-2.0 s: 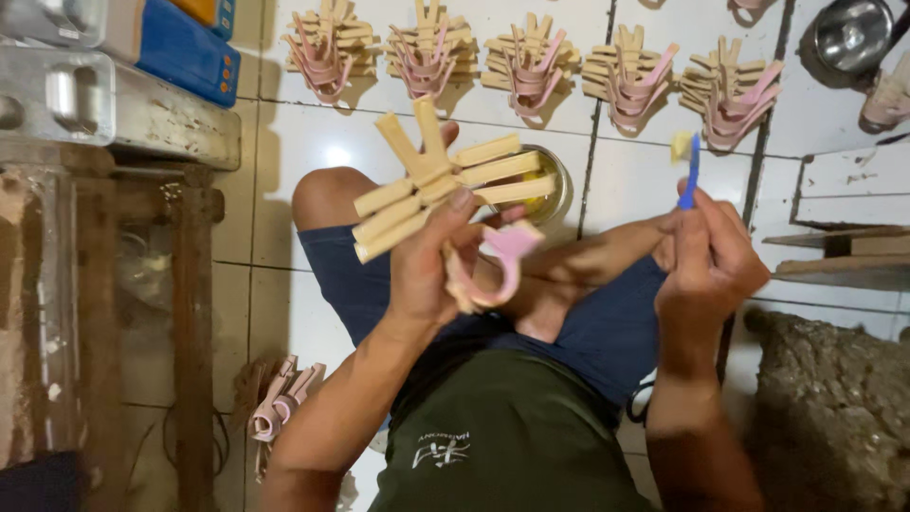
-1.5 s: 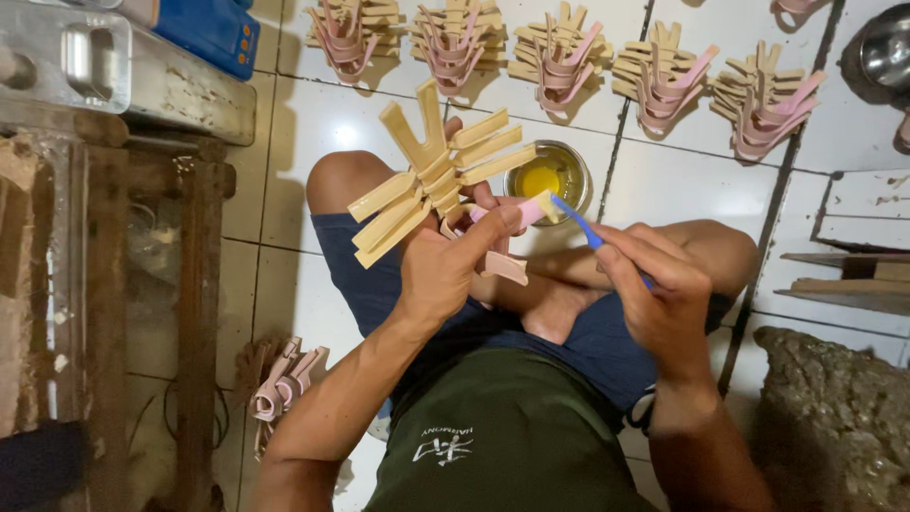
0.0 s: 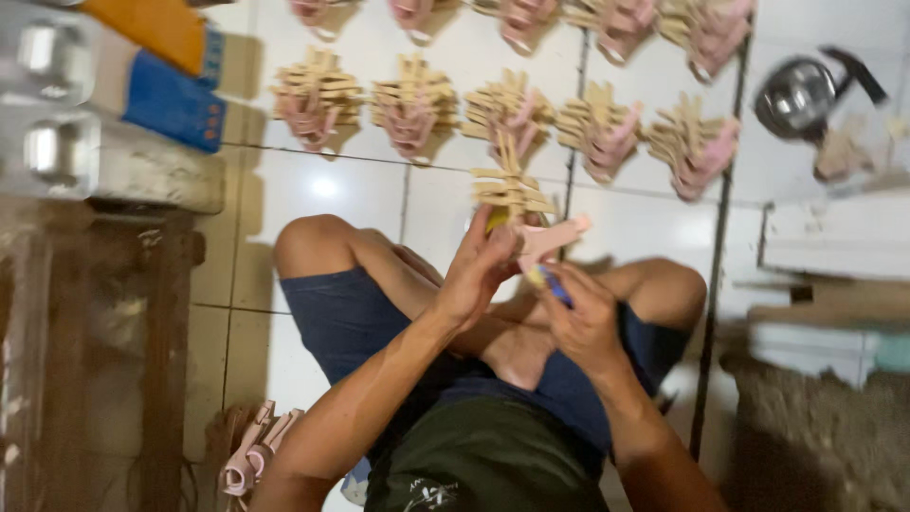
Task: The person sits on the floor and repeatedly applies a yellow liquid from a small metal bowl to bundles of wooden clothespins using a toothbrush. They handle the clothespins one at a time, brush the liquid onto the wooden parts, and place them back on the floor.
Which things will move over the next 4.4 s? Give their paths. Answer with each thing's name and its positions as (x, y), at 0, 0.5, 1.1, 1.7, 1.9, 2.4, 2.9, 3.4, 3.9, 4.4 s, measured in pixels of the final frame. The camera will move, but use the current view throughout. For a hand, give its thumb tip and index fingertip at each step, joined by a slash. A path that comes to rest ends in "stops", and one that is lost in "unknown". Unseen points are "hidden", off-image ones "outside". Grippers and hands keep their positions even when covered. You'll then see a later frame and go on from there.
blue toothbrush: (555, 286) outside outside (396, 184) (419, 204) (477, 225) (524, 241) (526, 234) (489, 255) (526, 217)
pink and tan strappy sandal upper: (523, 213) outside outside hidden hidden hidden hidden hidden hidden hidden
pink and tan strappy sandal upper: hidden hidden hidden hidden hidden hidden hidden hidden (367, 265) (462, 253)
rolled bundle of pink sandal uppers: (256, 452) (256, 452) (256, 452) (256, 452) (256, 452) (264, 443) (248, 307) stops
left hand: (506, 237)/(511, 207) (362, 202)/(349, 183) (347, 175)/(331, 164) (313, 205)/(300, 193) (285, 323)/(262, 314) (289, 448)/(280, 445) (277, 300)/(278, 307) (234, 299)/(236, 287) (345, 252)/(344, 248) (454, 248)/(466, 269)
right hand: (544, 286)/(547, 268) outside outside (370, 194)/(368, 197) (398, 221)/(396, 226) (447, 232)/(447, 238) (497, 245)/(491, 246) (498, 240)/(491, 237) (449, 276)/(451, 240) (492, 245)/(495, 226)

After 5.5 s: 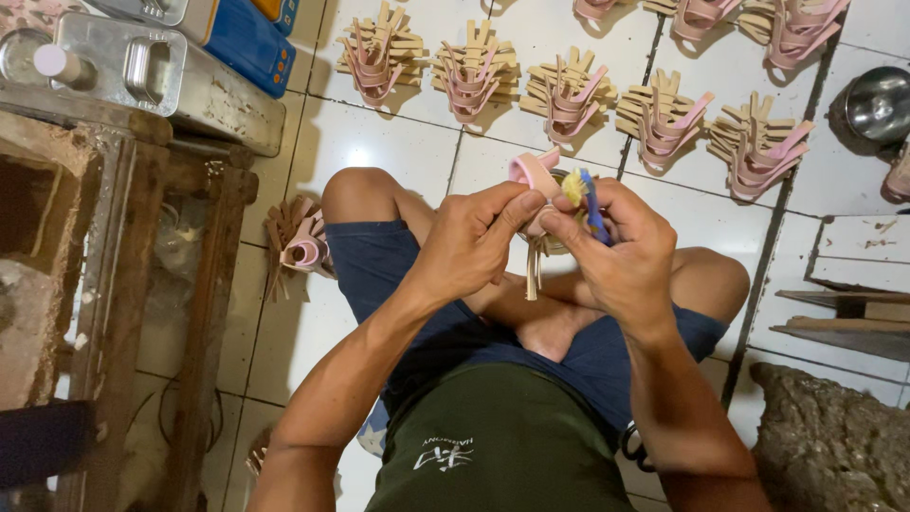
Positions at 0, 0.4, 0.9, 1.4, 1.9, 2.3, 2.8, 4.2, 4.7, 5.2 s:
blue toothbrush: (591, 208) (598, 215) (594, 229) (631, 208) (642, 207) (653, 213) (658, 200) (673, 218) (670, 217) (631, 199)
pink and tan strappy sandal upper: (537, 202) (549, 217) (542, 233) (539, 234) (530, 218) (528, 227) (535, 215) (541, 251) (549, 249) (532, 253)
left hand: (534, 199)/(548, 212) (553, 258)/(559, 223) (546, 268)/(546, 247) (506, 283)/(525, 270) (494, 241)/(484, 202) (487, 237)/(484, 215) (512, 254)/(500, 206) (517, 254)/(519, 214) (527, 278)/(548, 259) (518, 260)/(530, 239)
right hand: (547, 216)/(560, 195) (554, 230)/(574, 208) (553, 244)/(559, 228) (605, 226)/(580, 216) (562, 220)/(573, 202) (566, 224)/(582, 201) (572, 214)/(579, 199) (599, 231)/(603, 223) (633, 224)/(604, 224) (570, 224)/(576, 204)

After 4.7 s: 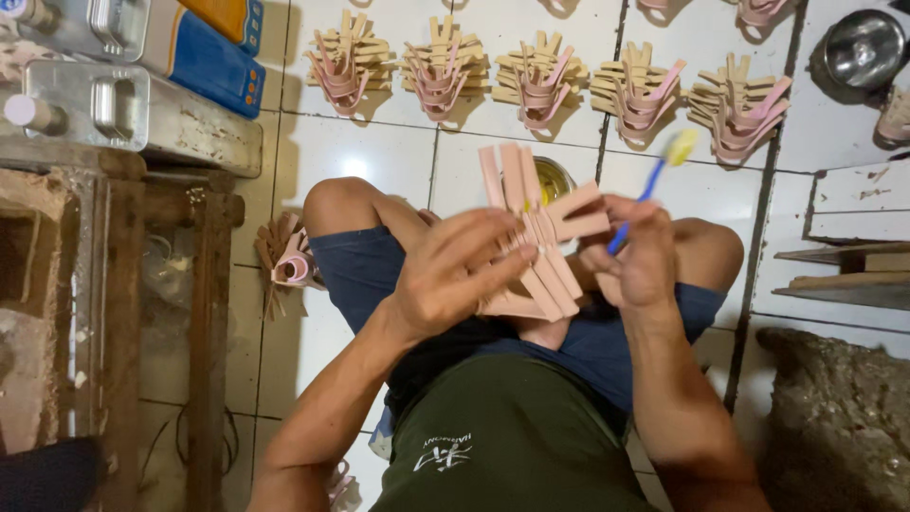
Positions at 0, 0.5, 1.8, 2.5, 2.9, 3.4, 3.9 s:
blue toothbrush: (648, 188) (606, 174) (588, 193) (584, 191) (596, 180) (589, 192) (599, 186)
pink and tan strappy sandal upper: (529, 235) (514, 241) (508, 233) (518, 246) (519, 237) (513, 254) (519, 240)
left hand: (509, 266)/(525, 244) (500, 249)/(510, 227) (506, 241)/(511, 233) (499, 235)/(505, 232) (506, 250)/(502, 224) (509, 265)/(485, 255) (515, 256)/(507, 212)
right hand: (612, 200)/(584, 203) (549, 207)/(553, 186) (552, 221)/(547, 216) (547, 226)/(546, 222) (552, 212)/(553, 212) (543, 227)/(542, 223) (550, 216)/(551, 216)

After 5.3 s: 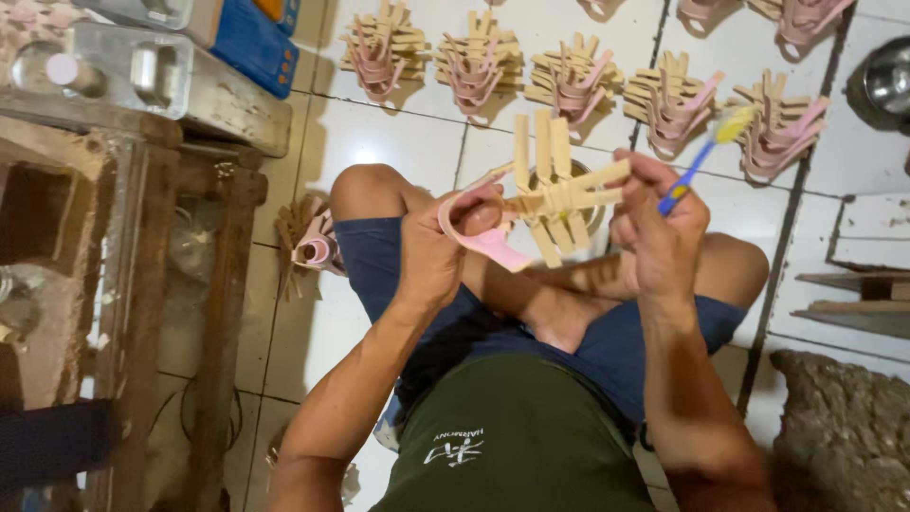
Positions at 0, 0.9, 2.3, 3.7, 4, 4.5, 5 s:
blue toothbrush: (694, 166) (566, 199) (617, 196) (501, 150) (569, 145) (598, 182) (602, 206)
pink and tan strappy sandal upper: (529, 203) (458, 222) (512, 267) (465, 265) (490, 261) (504, 261) (503, 265)
left hand: (495, 218)/(498, 192) (424, 219)/(421, 201) (514, 198)/(534, 178) (460, 281)/(482, 247) (484, 269)/(509, 236) (499, 270)/(527, 234) (489, 288)/(525, 238)
right hand: (631, 185)/(619, 167) (571, 201)/(575, 200) (634, 221)/(631, 190) (492, 211)/(493, 193) (567, 194)/(555, 156) (627, 191)/(621, 161) (631, 219)/(627, 191)

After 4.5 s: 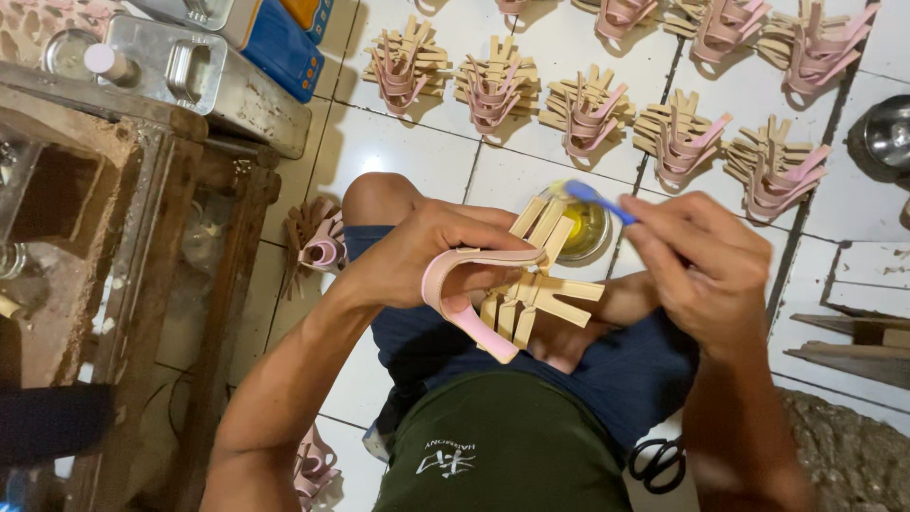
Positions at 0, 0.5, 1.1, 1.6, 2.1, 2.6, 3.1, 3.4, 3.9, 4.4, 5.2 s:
blue toothbrush: (609, 208) (611, 232) (628, 217) (626, 210) (715, 196) (638, 233) (670, 202) (636, 227) (666, 230) (638, 236) (635, 238)
pink and tan strappy sandal upper: (512, 277) (511, 282) (513, 275) (523, 278) (570, 254) (536, 278) (526, 274) (527, 277) (505, 240) (519, 247) (507, 224)
left hand: (506, 286)/(537, 253) (496, 303)/(534, 257) (508, 284)/(538, 241) (511, 283)/(545, 245) (499, 231)/(533, 194) (546, 277)/(561, 225) (534, 276)/(555, 221) (535, 274)/(562, 227) (502, 237)/(525, 203) (529, 254)/(540, 197) (515, 226)/(530, 178)
right hand: (636, 218)/(632, 189) (639, 246)/(637, 219) (649, 238)/(649, 213) (646, 234)/(644, 213) (645, 228)/(647, 222) (661, 253)/(658, 221) (686, 231)/(687, 211) (661, 253)/(656, 226) (681, 252)/(679, 224) (648, 252)/(648, 226) (649, 263)/(652, 233)

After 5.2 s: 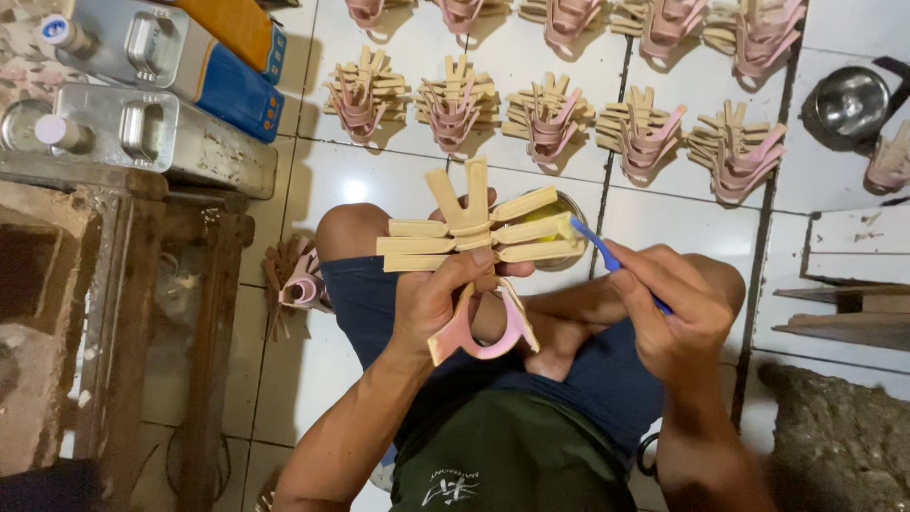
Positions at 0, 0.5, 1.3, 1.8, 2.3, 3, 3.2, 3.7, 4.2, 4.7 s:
blue toothbrush: (600, 247) (619, 200) (637, 232) (613, 198) (622, 238) (591, 239) (589, 237) (652, 196) (559, 303) (589, 243)
pink and tan strappy sandal upper: (473, 249) (459, 251) (469, 225) (467, 224) (457, 220) (448, 220) (451, 220) (463, 213) (530, 225) (551, 184)
left hand: (480, 251)/(491, 200) (465, 255)/(479, 201) (480, 218)/(519, 207) (476, 214)/(514, 212) (513, 230)/(506, 210) (528, 226)/(518, 218) (526, 238)/(512, 226) (522, 232)/(521, 205) (544, 226)/(556, 237) (472, 237)/(454, 192)
right hand: (617, 270)/(615, 241) (630, 224)/(627, 200) (655, 250)/(653, 226) (633, 232)/(638, 202) (595, 261)/(592, 245) (608, 258)/(603, 228) (604, 252)/(600, 225) (647, 231)/(646, 210) (553, 303)/(557, 271) (566, 241)/(569, 226)

